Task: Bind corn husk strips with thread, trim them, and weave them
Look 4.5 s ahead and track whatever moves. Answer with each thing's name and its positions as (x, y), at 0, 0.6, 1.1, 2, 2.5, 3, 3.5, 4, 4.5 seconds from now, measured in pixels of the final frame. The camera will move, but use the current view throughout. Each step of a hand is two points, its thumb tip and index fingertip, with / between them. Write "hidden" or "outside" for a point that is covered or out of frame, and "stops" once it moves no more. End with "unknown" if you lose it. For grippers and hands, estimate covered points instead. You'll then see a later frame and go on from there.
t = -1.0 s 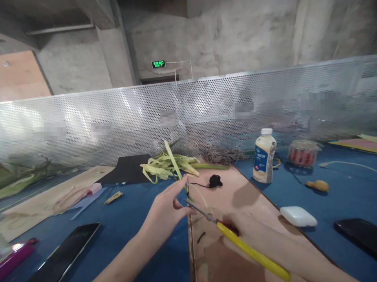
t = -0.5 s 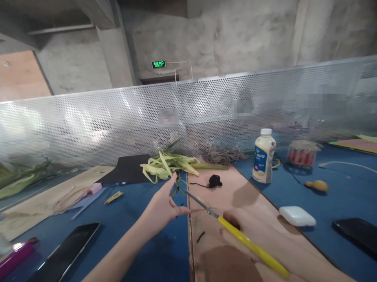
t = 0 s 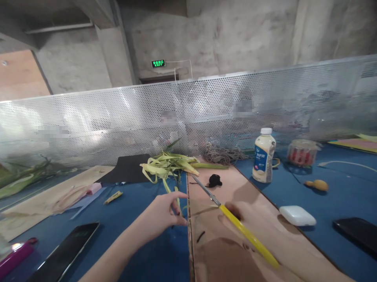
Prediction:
tied bundle of corn husk strips: (177, 204) (177, 204) (177, 205) (165, 178) (177, 192) (191, 206) (204, 216) (200, 215) (208, 221)
short piece of black thread: (201, 237) (201, 237) (210, 232) (216, 237) stops
left hand: (188, 224)/(189, 199) (201, 227)/(202, 221) (200, 235)/(205, 235) (162, 184)/(163, 188) (176, 181)/(175, 186) (193, 198)/(190, 200) (210, 219)/(204, 216) (208, 217)/(203, 218) (216, 231)/(210, 230)
right hand: (230, 226)/(227, 217) (218, 209)/(218, 212) (228, 212)/(224, 208) (228, 202)/(225, 197) (229, 208)/(232, 201) unknown

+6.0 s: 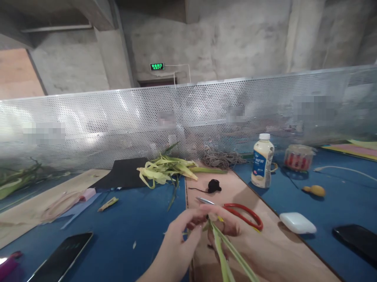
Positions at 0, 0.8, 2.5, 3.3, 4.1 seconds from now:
tied bundle of corn husk strips: (214, 231) (216, 222) (211, 233) (201, 244) (211, 234)
left hand: (201, 224)/(209, 217) (208, 226)/(207, 214) (210, 227)/(203, 212) (203, 213)/(197, 234) (213, 225)/(208, 235)
right hand: (214, 232)/(201, 206) (214, 212)/(209, 211) (215, 242)/(214, 237) (209, 259)/(214, 259) (213, 232)/(208, 230)

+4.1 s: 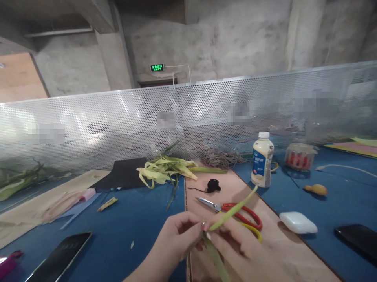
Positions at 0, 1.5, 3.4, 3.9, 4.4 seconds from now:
left hand: (209, 224)/(205, 235) (200, 216)/(197, 221) (205, 220)/(207, 230) (205, 220)/(208, 235) (203, 217)/(206, 226)
right hand: (209, 232)/(204, 230) (210, 224)/(208, 229) (220, 244)/(211, 231) unknown

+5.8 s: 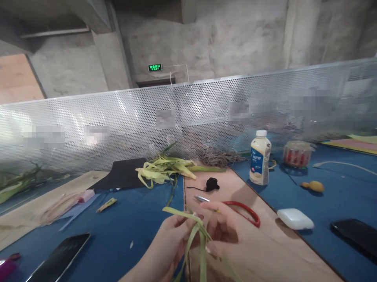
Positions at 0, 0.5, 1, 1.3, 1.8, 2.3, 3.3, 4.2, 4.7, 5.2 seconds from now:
tied bundle of corn husk strips: (200, 227) (200, 233) (201, 235) (202, 236) (209, 226) (208, 228) (205, 225) (204, 228) (203, 225) (203, 228)
left hand: (204, 216)/(204, 223) (212, 230)/(214, 229) (211, 229)/(212, 224) (202, 221)/(201, 214) (203, 251)/(200, 251) (208, 265)/(208, 266) (206, 223)/(199, 225) (211, 235)/(199, 238) (207, 226)/(199, 213) (205, 228)/(208, 218)
right hand: (215, 246)/(204, 208) (215, 236)/(198, 229) (213, 240)/(192, 235) (213, 238)/(194, 229) (218, 222)/(203, 213) (217, 222)/(203, 213) (214, 221)/(201, 212) (213, 226)/(201, 218) (211, 228)/(197, 211) unknown

